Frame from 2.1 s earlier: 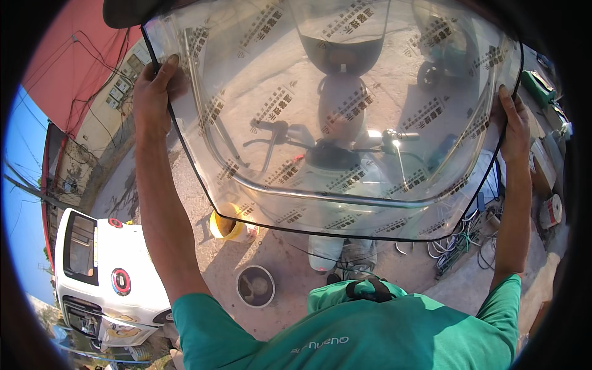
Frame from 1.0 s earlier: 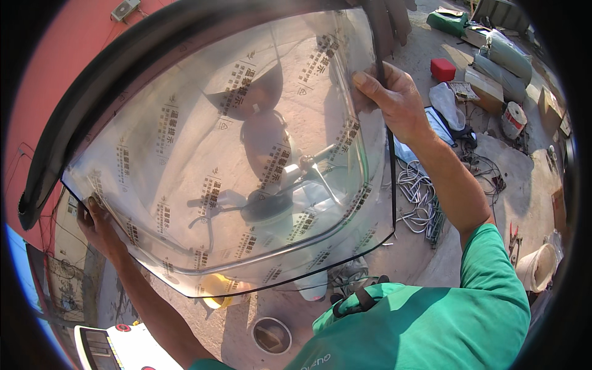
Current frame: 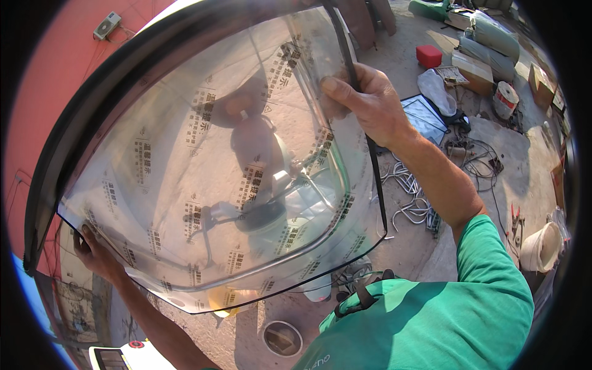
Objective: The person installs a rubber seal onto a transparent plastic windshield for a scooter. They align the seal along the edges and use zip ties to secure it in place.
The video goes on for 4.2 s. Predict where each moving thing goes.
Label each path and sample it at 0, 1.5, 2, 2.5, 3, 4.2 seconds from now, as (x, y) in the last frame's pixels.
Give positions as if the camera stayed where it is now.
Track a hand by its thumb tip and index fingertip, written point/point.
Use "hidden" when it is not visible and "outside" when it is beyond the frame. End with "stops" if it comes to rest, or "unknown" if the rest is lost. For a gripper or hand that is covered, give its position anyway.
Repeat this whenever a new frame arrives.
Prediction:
clear plastic windshield with black edge trim: (229, 168) (239, 158) (235, 158) (233, 160) (232, 160) (227, 176)
right hand: (324, 83)/(328, 96) (324, 88)/(314, 102) (325, 87)/(329, 109) (327, 85)/(330, 110) (327, 86)/(329, 112) (326, 82)/(339, 106)

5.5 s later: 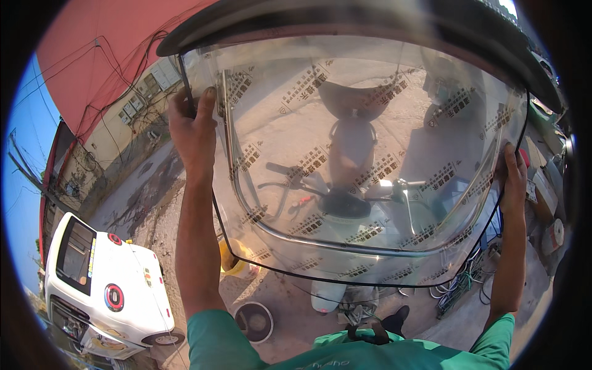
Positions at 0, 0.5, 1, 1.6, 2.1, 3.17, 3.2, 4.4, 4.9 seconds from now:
clear plastic windshield with black edge trim: (356, 166) (354, 166) (352, 166) (348, 166) (336, 233) (343, 266) (343, 267) (337, 274) (357, 307)
left hand: (210, 90)/(192, 89) (210, 90)/(194, 90) (213, 90)/(195, 90) (211, 89)/(202, 92) (208, 215)/(209, 207) (228, 233)/(229, 218) (228, 233)/(228, 219) (233, 229)/(238, 223) (243, 293)/(245, 292)
right hand: (509, 145)/(500, 151) (510, 144)/(501, 150) (510, 144)/(501, 148) (510, 145)/(500, 146) (510, 226)/(504, 234) (488, 255)/(483, 262) (487, 255)/(483, 262) (485, 275)/(479, 281) (454, 305)/(455, 307)

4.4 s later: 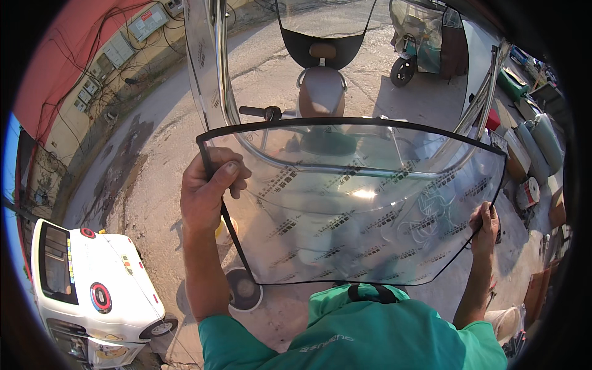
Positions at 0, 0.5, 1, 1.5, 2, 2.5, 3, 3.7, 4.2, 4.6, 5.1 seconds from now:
clear plastic windshield with black edge trim: (356, 205) (374, 244) (385, 279) (363, 291) (340, 304) (348, 295) (370, 279) (407, 259) (423, 236) (430, 206) (435, 179)
left hand: (232, 164)/(235, 157) (240, 253)/(241, 252) (261, 288)/(262, 287) (268, 280)/(273, 283) (264, 292)/(271, 296) (271, 296)/(276, 300) (268, 285)/(273, 290) (212, 262)/(229, 277) (184, 234)/(205, 248) (154, 178)/(172, 197) (208, 209)/(208, 202)
right hand: (487, 203)/(482, 210) (464, 233)/(463, 236) (457, 270)/(456, 273) (439, 300)/(438, 298) (404, 319)/(406, 311) (417, 305)/(418, 299) (442, 279)/(441, 275) (474, 246)/(465, 248) (486, 220)/(476, 222) (503, 194)/(490, 194) (522, 159)/(509, 155)

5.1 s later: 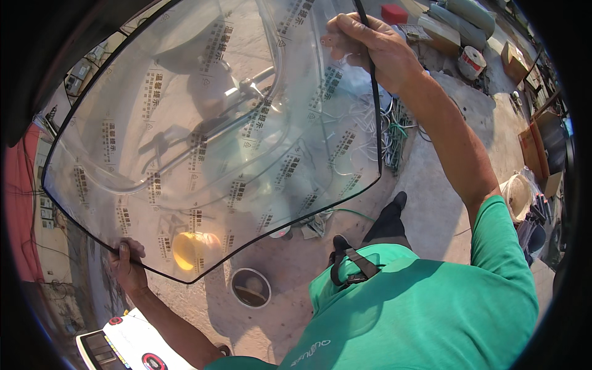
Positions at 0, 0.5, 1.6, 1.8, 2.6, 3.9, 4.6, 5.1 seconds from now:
clear plastic windshield with black edge trim: (227, 125) (212, 117) (204, 113) (194, 104) (180, 87) (175, 83) (168, 91) (154, 109)
left hand: (123, 244)/(123, 240) (113, 218)/(114, 216) (109, 204)/(110, 203) (108, 205)/(110, 203) (94, 191)/(98, 194) (75, 186)/(75, 181) (79, 185)/(78, 180) (78, 182)/(80, 179)
right hand: (342, 19)/(329, 29) (325, 17)/(324, 27) (299, 5)/(293, 11) outside/(306, 2) outside outside outside outside

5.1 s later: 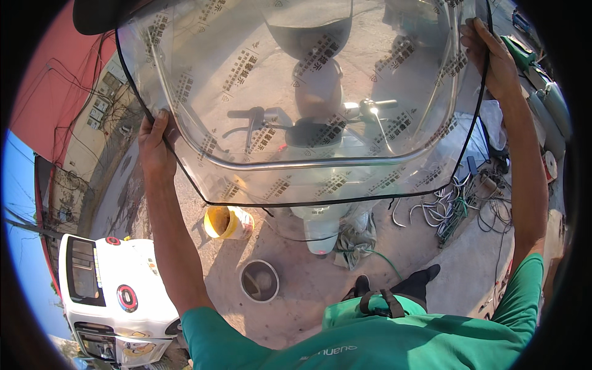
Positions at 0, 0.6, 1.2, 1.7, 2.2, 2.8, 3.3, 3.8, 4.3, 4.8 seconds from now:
clear plastic windshield with black edge trim: (310, 88) (307, 91) (314, 86) (309, 78) (310, 78) (309, 79) (313, 81) (320, 79) (314, 73) (306, 76)

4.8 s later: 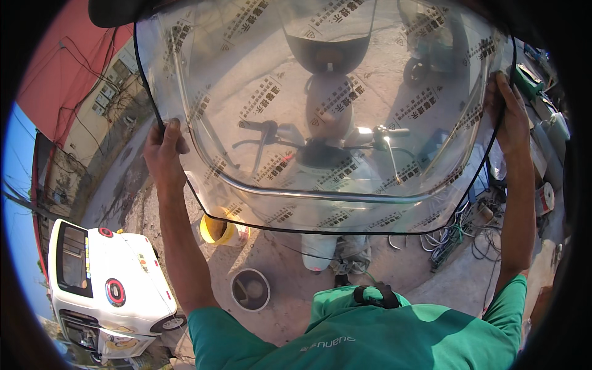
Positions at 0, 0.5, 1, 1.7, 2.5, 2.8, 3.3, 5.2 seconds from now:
clear plastic windshield with black edge trim: (326, 113) (328, 111) (363, 96) (364, 93) (367, 90) (367, 90) (365, 93) (320, 119)
left hand: (175, 121)/(176, 125) (171, 123)/(173, 126) (165, 126)/(168, 128) (166, 134)/(169, 131) (166, 130)/(168, 126) (165, 130)/(168, 125) (163, 132)/(166, 126) (178, 128)/(176, 129)
right hand: (500, 77)/(492, 76) (499, 79)/(490, 75) (493, 79)/(484, 82) (488, 82)/(476, 83) (488, 83)/(479, 88) (491, 85)/(481, 88) (490, 85)/(479, 85) (494, 91)/(484, 85)

